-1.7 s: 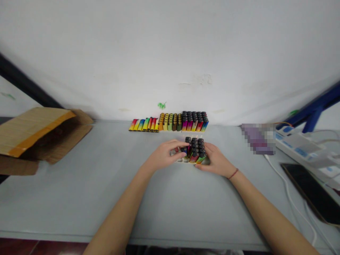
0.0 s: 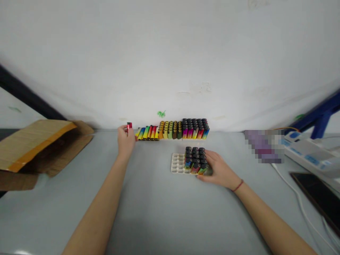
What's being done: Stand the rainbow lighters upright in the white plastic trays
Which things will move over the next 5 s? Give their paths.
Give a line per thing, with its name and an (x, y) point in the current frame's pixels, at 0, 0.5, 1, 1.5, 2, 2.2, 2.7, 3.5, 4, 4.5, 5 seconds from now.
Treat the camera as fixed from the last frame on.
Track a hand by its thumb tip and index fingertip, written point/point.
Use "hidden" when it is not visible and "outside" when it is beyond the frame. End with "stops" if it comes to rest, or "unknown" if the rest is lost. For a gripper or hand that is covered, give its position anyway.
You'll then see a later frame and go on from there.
red rainbow lighter: (130, 128) (166, 140) (164, 151) (163, 152) (162, 151) (158, 150) (163, 145) (188, 161) (190, 161) stops
left hand: (132, 129)/(130, 127) (168, 135)/(169, 137) (162, 138)/(168, 151) (161, 144)/(165, 154) (160, 144)/(163, 153) (157, 142)/(162, 151) (165, 143)/(165, 141) (188, 163)/(189, 158) (185, 162)/(188, 158) (185, 162)/(192, 159) (135, 139)/(135, 133)

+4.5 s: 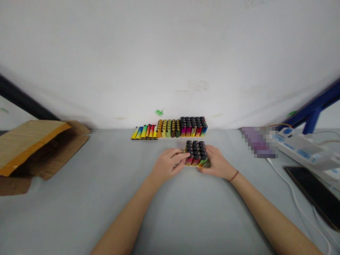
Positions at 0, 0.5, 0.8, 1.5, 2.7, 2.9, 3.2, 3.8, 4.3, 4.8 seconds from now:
yellow rainbow lighter: (135, 132) (135, 132) (132, 136) (138, 154) (160, 154) (157, 153) (158, 153) (159, 153) (162, 152) (174, 147)
left hand: (184, 160)/(191, 157) (132, 139)/(133, 132) (134, 140)/(134, 139) (141, 158)/(138, 156) (159, 146)/(163, 157) (157, 145)/(160, 157) (157, 144)/(161, 156) (156, 144)/(161, 156) (161, 143)/(165, 147) (172, 147)/(173, 143)

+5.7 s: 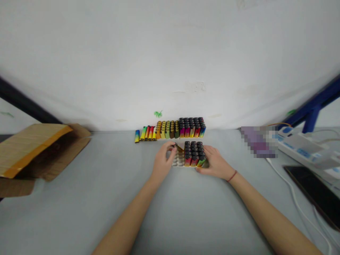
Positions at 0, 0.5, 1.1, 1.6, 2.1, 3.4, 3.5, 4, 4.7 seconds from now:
blue rainbow lighter: (137, 136) (137, 136) (137, 136) (134, 139) (129, 144) (155, 150) stops
left hand: (175, 149)/(174, 144) (177, 147)/(181, 143) (166, 142)/(166, 134) (137, 144)/(137, 143) (131, 146)/(129, 143) (150, 137)/(158, 149) (151, 138)/(157, 151) (154, 142)/(158, 152) (152, 139)/(156, 150)

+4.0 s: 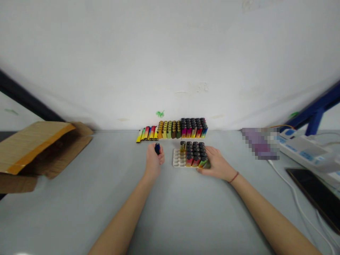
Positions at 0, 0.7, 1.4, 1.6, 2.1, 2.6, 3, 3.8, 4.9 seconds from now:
blue rainbow lighter: (157, 149) (156, 149) (171, 146) (177, 148) (180, 150) stops
yellow rainbow lighter: (139, 136) (139, 136) (139, 136) (139, 136) (139, 136) (139, 136) (139, 136) (139, 136) (145, 147)
left hand: (156, 142)/(159, 151) (154, 139)/(157, 150) (174, 146)/(175, 143) (177, 148)/(178, 145) (176, 150)/(178, 144) (177, 151)/(180, 149) (178, 152)/(181, 148) (140, 141)/(139, 135) (149, 140)/(145, 136)

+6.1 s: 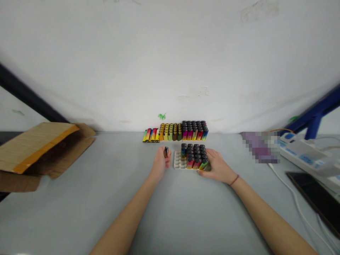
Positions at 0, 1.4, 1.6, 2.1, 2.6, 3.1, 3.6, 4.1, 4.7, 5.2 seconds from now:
yellow rainbow lighter: (166, 152) (177, 151) (181, 155) (184, 157) stops
red rainbow lighter: (148, 135) (148, 135) (148, 135) (148, 135) (148, 134) (143, 141) (149, 142) (152, 143) (152, 148) (157, 151)
left hand: (166, 144)/(167, 157) (177, 150)/(176, 146) (180, 152)/(179, 149) (182, 156)/(181, 149) (150, 139)/(152, 134) (145, 142)/(144, 143) (150, 133)/(151, 138) (151, 134)/(157, 141) (148, 135)/(156, 146) (155, 138)/(159, 151)

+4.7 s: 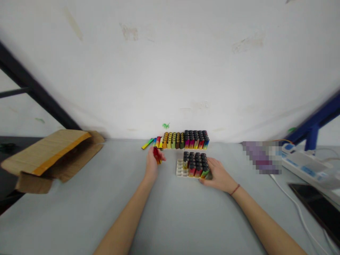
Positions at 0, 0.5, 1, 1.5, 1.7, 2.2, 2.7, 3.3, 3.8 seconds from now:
red rainbow lighter: (157, 155) (161, 158) (157, 156) (157, 156) (158, 156) (160, 157) (169, 154) (188, 164) (190, 164)
white plastic lighter tray: (193, 169) (194, 170) (200, 167) stops
left hand: (153, 143)/(160, 153) (159, 146)/(163, 159) (156, 148)/(159, 159) (155, 147)/(158, 159) (156, 146)/(159, 160) (159, 148)/(161, 160) (171, 152)/(172, 153) (188, 164)/(190, 161) (189, 165)/(190, 160)
right hand: (200, 180)/(199, 162) (200, 179)/(199, 162) (207, 176)/(207, 160) stops

